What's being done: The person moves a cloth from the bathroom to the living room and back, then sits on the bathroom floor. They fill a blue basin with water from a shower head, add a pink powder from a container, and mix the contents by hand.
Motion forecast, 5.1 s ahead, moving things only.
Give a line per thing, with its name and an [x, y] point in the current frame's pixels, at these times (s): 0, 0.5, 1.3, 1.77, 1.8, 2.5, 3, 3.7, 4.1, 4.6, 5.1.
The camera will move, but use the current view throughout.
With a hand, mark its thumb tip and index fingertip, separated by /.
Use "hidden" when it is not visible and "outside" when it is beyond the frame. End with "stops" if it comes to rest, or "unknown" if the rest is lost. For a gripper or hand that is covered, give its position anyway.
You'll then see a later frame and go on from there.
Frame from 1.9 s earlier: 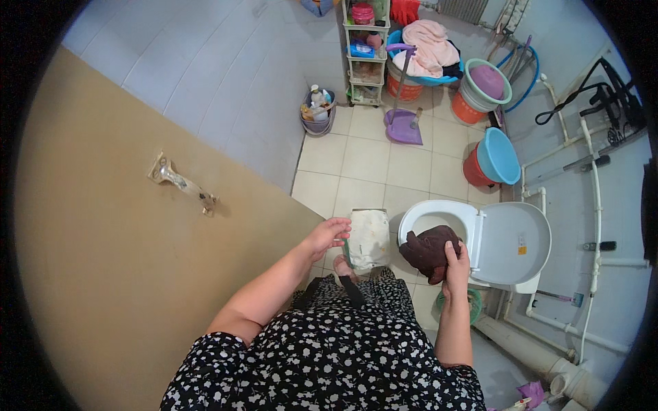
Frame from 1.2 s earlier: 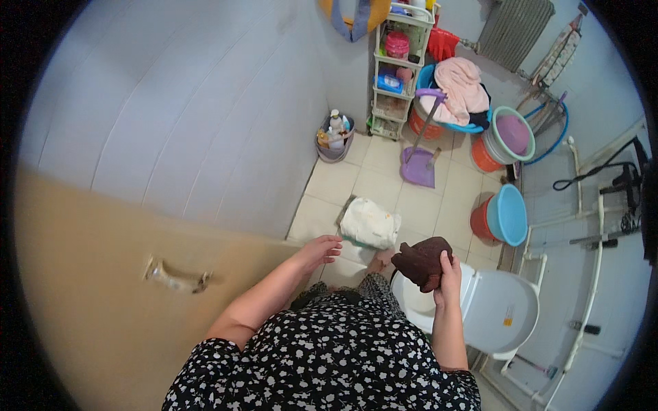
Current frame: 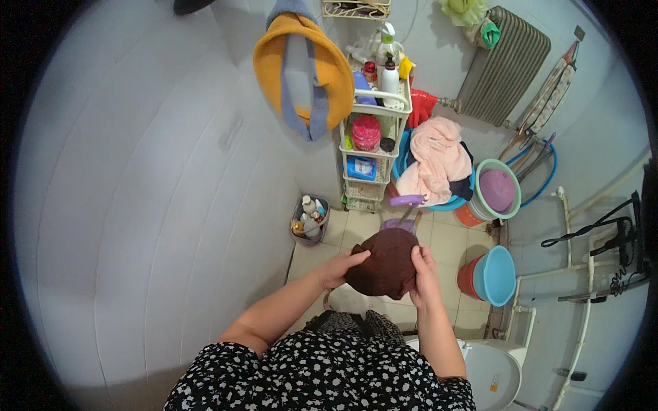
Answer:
dark brown cloth: [383, 263] [383, 92] [362, 100] stops
left hand: [367, 250]/[378, 250] [354, 80]/[364, 79] [355, 143]/[360, 147] [349, 236]/[351, 235] [354, 238]/[356, 238] [418, 252]/[416, 246] [430, 264]/[426, 263] [469, 241]/[465, 242] [474, 239]/[472, 243] [469, 237]/[468, 240] [457, 236]/[456, 239]
right hand: [420, 249]/[411, 240] [452, 239]/[443, 235] [471, 274]/[466, 270] [486, 273]/[481, 271] [489, 272]/[483, 270] [483, 294]/[479, 294] [477, 315]/[473, 314] [488, 298]/[486, 299] [584, 265]/[581, 266] [604, 246]/[602, 250] [602, 250]/[601, 255]

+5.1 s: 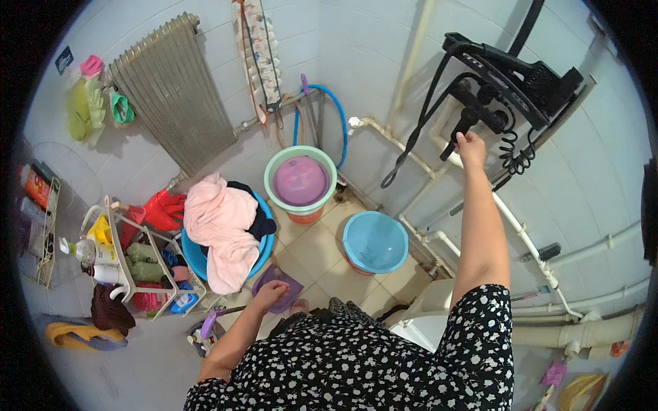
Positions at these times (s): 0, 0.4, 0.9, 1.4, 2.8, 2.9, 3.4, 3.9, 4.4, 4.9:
left hand: [285, 287]/[288, 287] [294, 299]/[294, 300] [295, 329]/[288, 326] [281, 278]/[282, 276] [351, 234]/[347, 236] [349, 236]/[347, 237] [349, 238]/[350, 233] [348, 234]/[350, 229] [347, 220]/[349, 221] [352, 255]/[354, 258]
right hand: [459, 133]/[461, 138] [410, 221]/[413, 219] [368, 344]/[374, 343] [353, 329]/[351, 328] [391, 264]/[397, 263] [390, 266]/[397, 262] [398, 267]/[408, 261] [387, 269]/[395, 265] [381, 270]/[387, 268] [381, 283]/[384, 284]

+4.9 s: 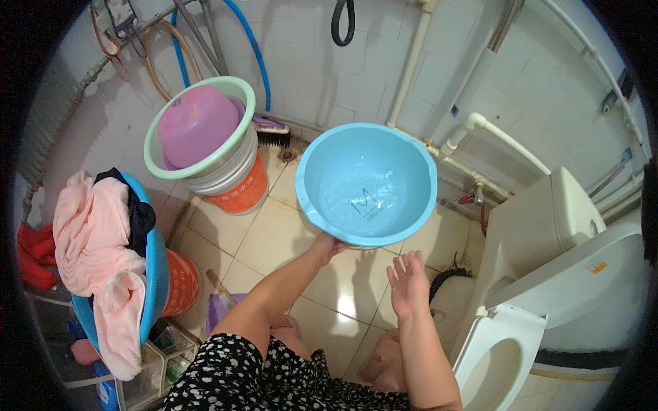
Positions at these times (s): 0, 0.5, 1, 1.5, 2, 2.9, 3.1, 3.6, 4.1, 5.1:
red bucket: [360, 247] [355, 250] [342, 256] stops
purple long-handled dustpan: [222, 311] [222, 311] [222, 311] [222, 311] [222, 311] [222, 311] [236, 324] [238, 321] [227, 336] [229, 398]
left hand: [337, 226]/[342, 230] [329, 222]/[334, 223] [310, 166]/[310, 173] unknown
right hand: [416, 252]/[416, 252] [397, 239]/[395, 231] [375, 233]/[386, 211] [368, 206]/[376, 183] [359, 221]/[364, 195] [315, 278]/[312, 247] [247, 311]/[230, 283] [260, 326]/[246, 298] [280, 323]/[268, 296] [292, 335]/[275, 312]

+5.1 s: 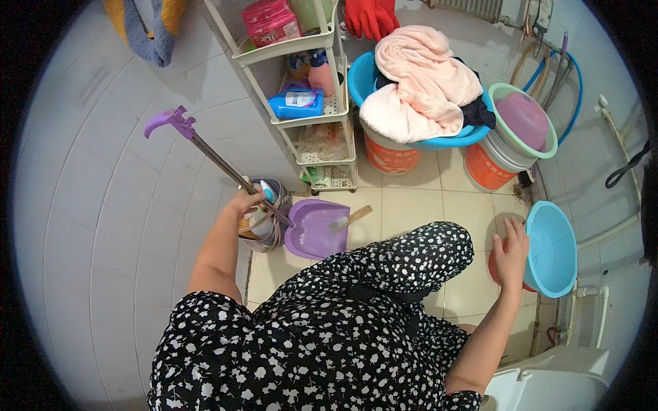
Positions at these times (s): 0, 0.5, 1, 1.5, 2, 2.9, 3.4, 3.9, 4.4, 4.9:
purple long-handled dustpan: [317, 228] [329, 238] [312, 247] [351, 212] [319, 211] [319, 214] [318, 210] [313, 209] stops
left hand: [264, 194]/[262, 195] [267, 210]/[266, 211] [245, 235]/[244, 237] [304, 173]/[300, 174] [278, 163]/[275, 164] [280, 168]/[274, 167] [279, 168]/[272, 169] [284, 162]/[277, 161] [279, 165]/[273, 165] [284, 164]/[277, 162]
right hand: [498, 238]/[507, 221] [490, 239]/[498, 221] [483, 230]/[488, 210] [488, 245]/[497, 227] [393, 193]/[392, 171] [371, 206]/[368, 184] [357, 193]/[354, 177] [366, 186]/[364, 163] [362, 185]/[359, 165] [368, 194]/[368, 173]

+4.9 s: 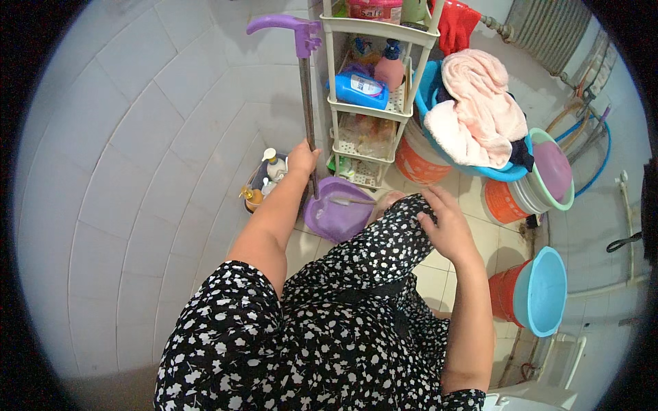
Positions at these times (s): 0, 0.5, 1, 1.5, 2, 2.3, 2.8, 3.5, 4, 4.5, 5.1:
purple long-handled dustpan: [338, 209] [338, 211] [337, 210] [334, 207] [315, 212] stops
pink lidded jar: [374, 9] [374, 9] [374, 9] [374, 9] [374, 9] [374, 9] outside outside [452, 47] [533, 283] [526, 318]
left hand: [320, 151]/[311, 146] [314, 153]/[299, 145] [318, 160]/[285, 146] [326, 171]/[305, 166] [431, 197]/[429, 174] [433, 177]/[434, 157] [395, 8]/outside outside [468, 70]/outside [515, 307]/[556, 245] [509, 331]/[556, 285]
right hand: [423, 216]/[427, 193] [415, 207]/[418, 185] [413, 202]/[418, 179] [430, 214]/[437, 194] [454, 239]/[466, 219] [447, 228]/[457, 206] [423, 142]/[424, 104] [434, 159]/[439, 124] [468, 203]/[489, 170] [517, 313]/[573, 280] [508, 336]/[560, 320]

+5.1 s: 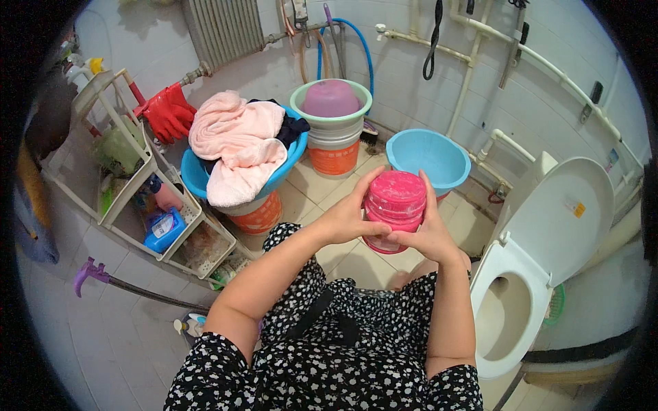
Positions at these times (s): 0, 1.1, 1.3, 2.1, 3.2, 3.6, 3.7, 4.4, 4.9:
small stool with white cushion: hidden hidden hidden hidden hidden hidden hidden [363, 211] [378, 312]
pink lidded jar: [395, 209] [354, 226] [337, 221] [366, 215] [374, 209] [370, 233] [373, 228] [408, 205] [433, 288]
left hand: [389, 234]/[379, 167] [356, 239]/[336, 208] [348, 231]/[318, 205] [367, 228]/[348, 199] [372, 218]/[355, 189] [368, 246]/[350, 218] [369, 241]/[353, 210] [351, 224]/[357, 196] [372, 307]/[373, 298]
right hand: [388, 239]/[420, 172] [359, 231]/[361, 198] [351, 223]/[341, 190] [370, 226]/[373, 191] [374, 222]/[381, 187] [372, 238]/[380, 212] [373, 235]/[383, 207] [382, 220]/[445, 197] [416, 292]/[464, 278]

